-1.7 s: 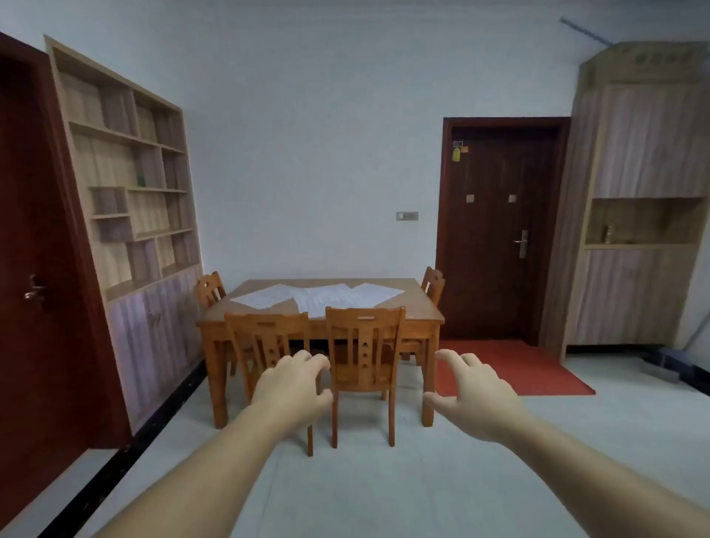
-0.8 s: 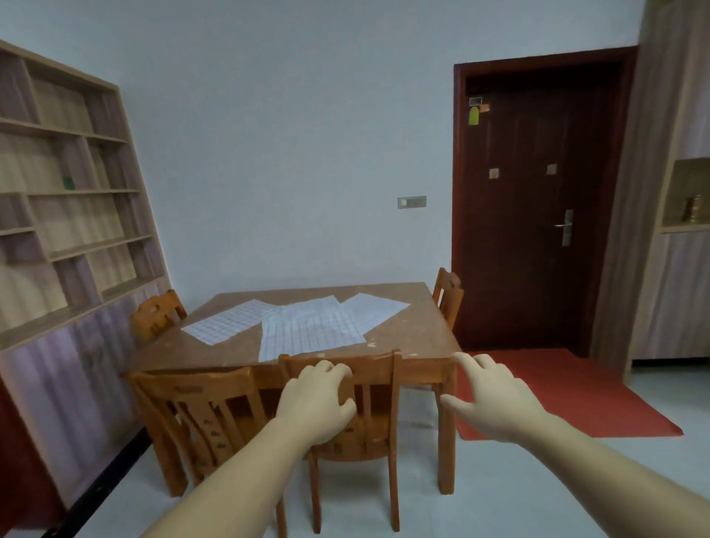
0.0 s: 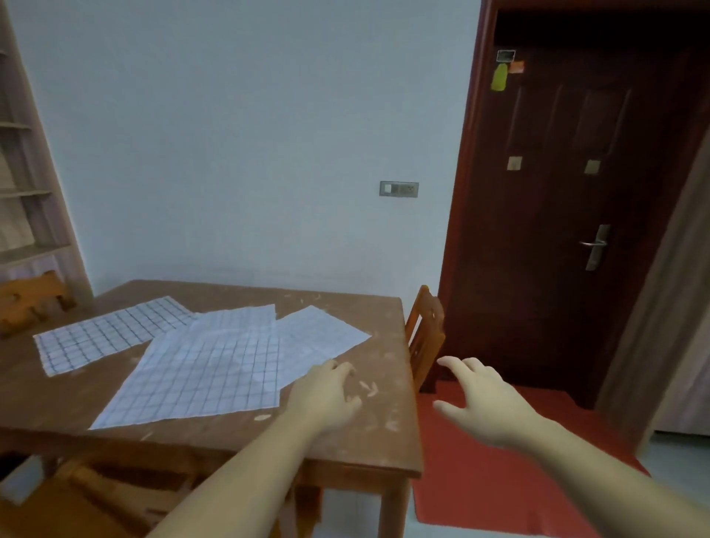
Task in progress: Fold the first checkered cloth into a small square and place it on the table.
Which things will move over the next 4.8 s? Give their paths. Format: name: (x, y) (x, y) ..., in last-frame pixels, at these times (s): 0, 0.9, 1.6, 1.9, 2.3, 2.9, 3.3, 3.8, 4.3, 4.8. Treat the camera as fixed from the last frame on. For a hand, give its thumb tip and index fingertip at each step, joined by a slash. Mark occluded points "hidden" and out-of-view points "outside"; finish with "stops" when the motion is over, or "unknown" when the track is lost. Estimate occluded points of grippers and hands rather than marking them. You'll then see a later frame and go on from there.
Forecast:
white cloth with black grid: (307, 343) (307, 343) (307, 343) (312, 343) (318, 343) (357, 362) (356, 364) (355, 386) (348, 388) (333, 395)
left hand: (361, 393)/(356, 366) (381, 321)/(371, 316) (355, 334)/(343, 335) (361, 336)/(348, 337) (370, 336)/(360, 335) (415, 363)/(410, 358) (411, 359)/(406, 364) (377, 377)/(374, 381) (345, 392)/(338, 390) (335, 362)/(319, 358)
right hand: (430, 398)/(435, 356) (411, 297)/(402, 283) (368, 326)/(363, 325) (366, 330)/(362, 330) (370, 331)/(374, 327) (408, 336)/(408, 339) (404, 335)/(405, 333) (382, 331)/(383, 320) (368, 334)/(374, 332) (332, 336)/(331, 339)

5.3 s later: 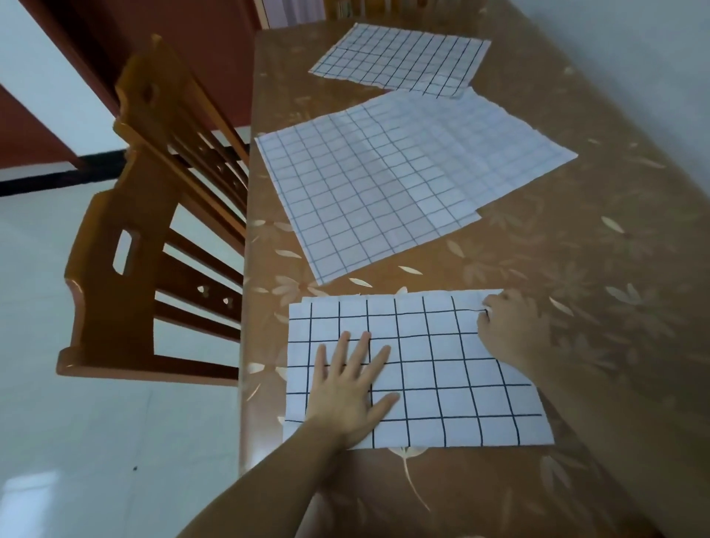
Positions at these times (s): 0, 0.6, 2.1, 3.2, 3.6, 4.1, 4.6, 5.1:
white cloth with black grid: (413, 369) (408, 365) (406, 364) (407, 368) (389, 387) (346, 463) (339, 427) (339, 401)
left hand: (397, 389)/(386, 342) (399, 382)/(387, 333) (388, 381)/(384, 340) (363, 399)/(361, 357) (405, 485)/(412, 434) outside (252, 481)/(253, 504) (273, 442)/(268, 464)
right hand: (486, 314)/(485, 304) (405, 366)/(416, 322) (460, 383)/(466, 350) (538, 445)/(528, 427) (488, 484)/(502, 481) outside/(390, 528) (400, 435)/(400, 431) (387, 372)/(387, 376)

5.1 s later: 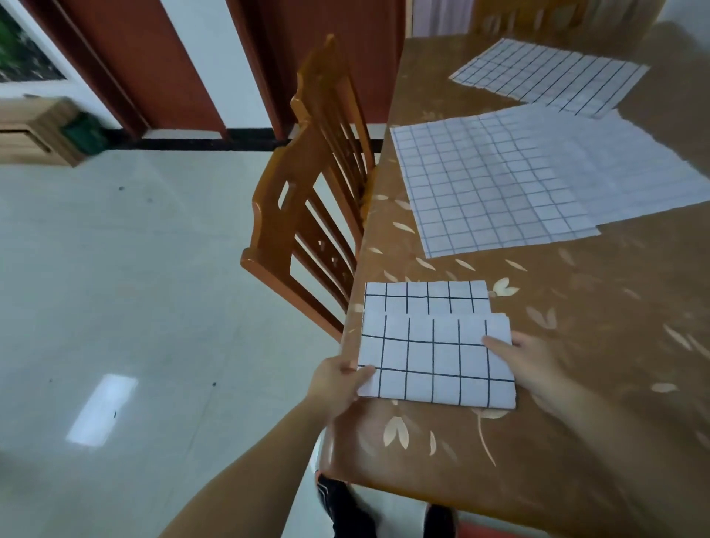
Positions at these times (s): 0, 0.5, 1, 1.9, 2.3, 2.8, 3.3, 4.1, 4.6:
white cloth with black grid: (434, 348) (423, 328) (424, 323) (420, 319) (428, 321) (426, 322) (427, 323) (424, 324) (439, 340)
left hand: (371, 365)/(361, 381) (370, 338)/(361, 338) (365, 341)/(353, 342) (420, 352)/(418, 315) (416, 351)/(414, 312) (418, 349)/(418, 314) (415, 329)/(415, 301) (418, 379)/(415, 372) (421, 405)/(431, 393)
right hand: (482, 337)/(482, 340) (482, 347)/(478, 346) (481, 331)/(483, 331) (453, 323)/(465, 304) (397, 325)/(409, 302) (447, 337)/(459, 308) (448, 338)/(459, 309) (478, 389)/(482, 376) (473, 392)/(479, 398)

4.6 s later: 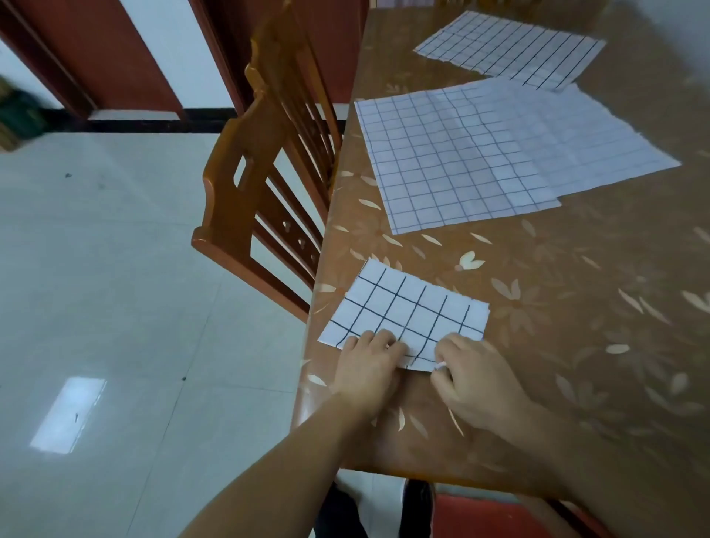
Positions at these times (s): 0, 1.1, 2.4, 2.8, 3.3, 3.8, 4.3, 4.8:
white cloth with black grid: (405, 315) (431, 337) (423, 338) (424, 334) (420, 336) (421, 337) (407, 357) (403, 366)
left hand: (389, 381)/(399, 369) (395, 359)/(392, 368) (386, 351)/(396, 329) (381, 352)/(375, 315) (385, 354)/(377, 316) (401, 355)/(388, 316) (414, 400)/(425, 399) (371, 386)/(375, 386)
right hand: (439, 365)/(446, 370) (481, 356)/(483, 366) (470, 342)/(479, 326) (378, 340)/(383, 310) (472, 343)/(483, 315) (482, 374)/(482, 370) (452, 430)/(443, 383) (452, 415)/(438, 404)

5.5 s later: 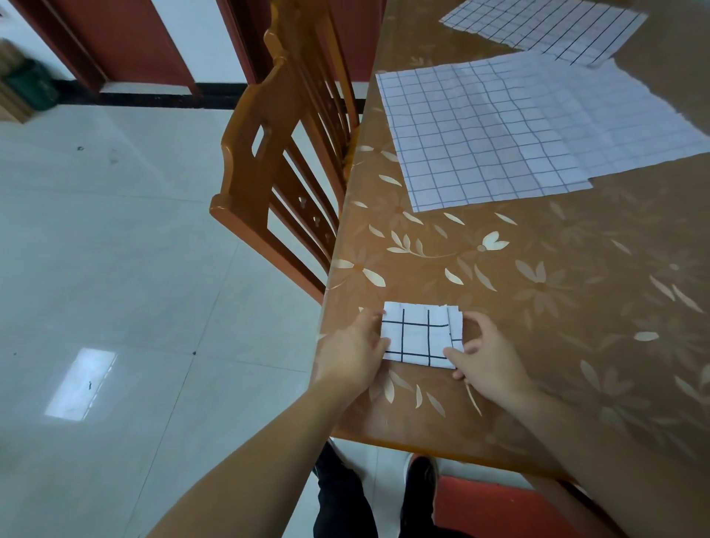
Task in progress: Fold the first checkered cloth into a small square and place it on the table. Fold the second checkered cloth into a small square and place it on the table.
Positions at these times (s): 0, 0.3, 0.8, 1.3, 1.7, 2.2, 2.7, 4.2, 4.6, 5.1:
white cloth with black grid: (423, 334) (422, 336) (418, 339) (423, 336) (418, 347) (369, 359) (216, 295) (387, 269) stops
left hand: (384, 331)/(380, 308) (392, 346)/(393, 314) (394, 350)/(390, 306) (400, 351)/(405, 300) (413, 366)/(391, 320) (375, 356)/(351, 323) (195, 275)/(205, 263) (373, 139)/(392, 125) (353, 53)/(382, 33) (394, 65)/(421, 51)
right hand: (445, 348)/(459, 314) (448, 339)/(453, 301) (452, 340)/(451, 314) (443, 381)/(440, 370) (441, 363)/(451, 378) (384, 358)/(376, 353) (209, 326)/(203, 315) (400, 181)/(451, 183) (382, 104)/(433, 93) (424, 111)/(474, 109)

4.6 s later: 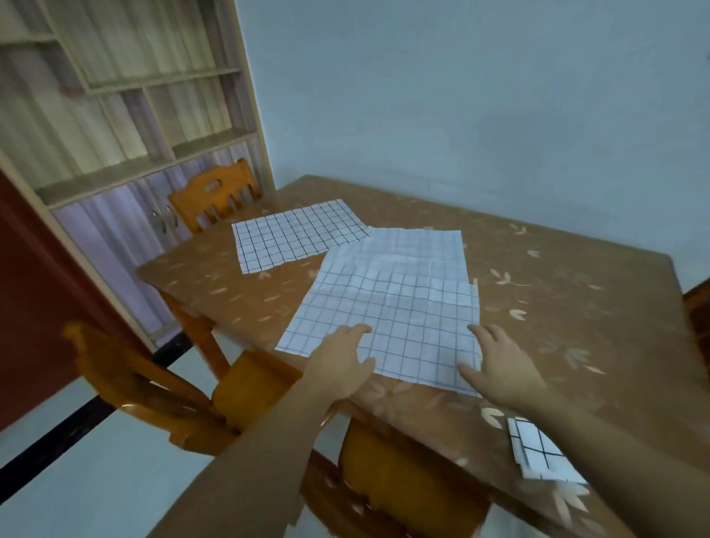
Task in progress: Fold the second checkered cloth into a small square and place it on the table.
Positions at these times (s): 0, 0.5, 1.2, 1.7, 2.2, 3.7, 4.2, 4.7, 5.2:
white cloth with dark grid: (388, 327) (388, 327) (388, 328) (396, 331) (413, 318) (577, 400) (608, 381) (574, 350) hidden
left hand: (374, 354)/(371, 321) (366, 330)/(364, 305) (366, 348)/(347, 320) (362, 353)/(369, 349) (390, 338)/(393, 340) (611, 451)/(602, 440) (682, 470)/(674, 467) (624, 392)/(616, 387) unknown
right hand: (457, 362)/(471, 322) (441, 336)/(458, 307) (389, 359)/(417, 344) (379, 365)/(405, 342) (428, 342)/(422, 328) outside/(699, 469) outside (706, 362)/(695, 366) unknown

